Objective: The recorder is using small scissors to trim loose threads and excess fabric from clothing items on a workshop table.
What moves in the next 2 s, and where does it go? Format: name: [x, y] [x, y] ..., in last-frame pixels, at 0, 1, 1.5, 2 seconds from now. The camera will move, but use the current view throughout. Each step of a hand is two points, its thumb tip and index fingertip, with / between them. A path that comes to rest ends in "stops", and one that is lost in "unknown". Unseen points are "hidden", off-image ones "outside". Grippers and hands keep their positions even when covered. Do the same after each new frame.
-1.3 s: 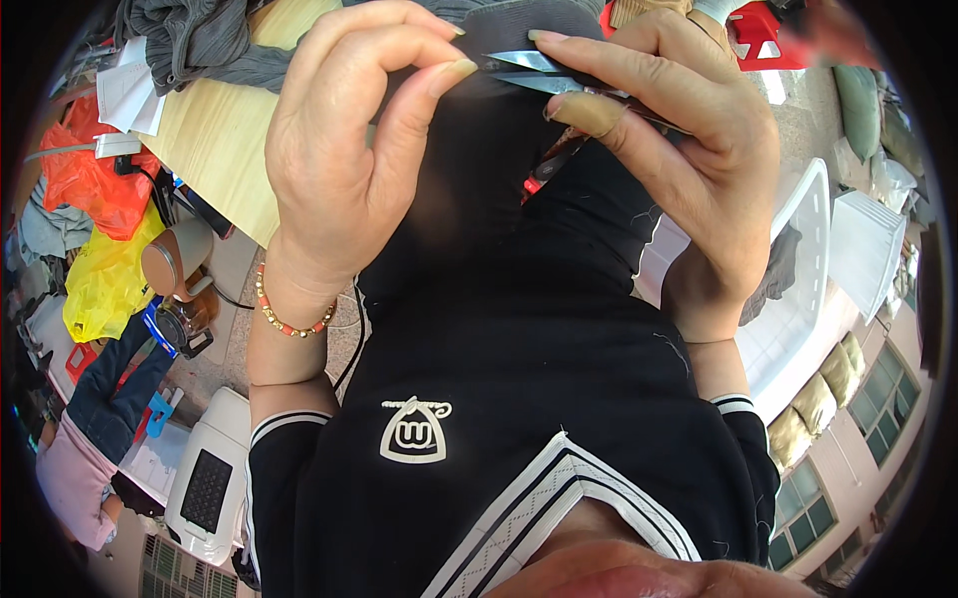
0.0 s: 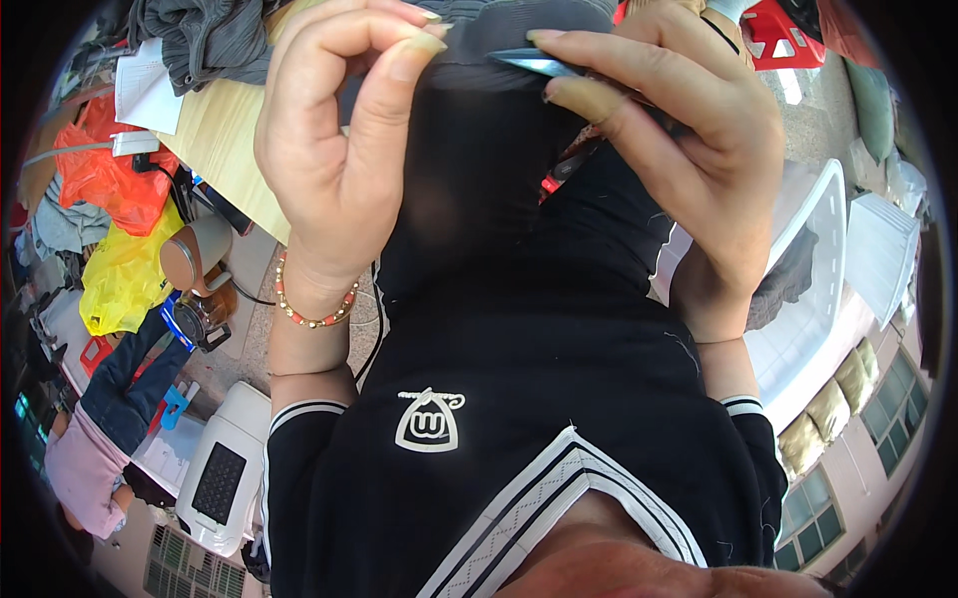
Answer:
small metal thread snips: [561, 69] [481, 32] hidden hidden
dark gray garment: [494, 37] [384, 62] [500, 34] [611, 65]
left hand: [385, 53]/[404, 36] [292, 76]/[311, 64] [349, 53]/[368, 38] [458, 47]/[478, 16]
right hand: [567, 107]/[562, 40] [504, 56]/outside [667, 53]/[678, 20] [794, 85]/[785, 75]

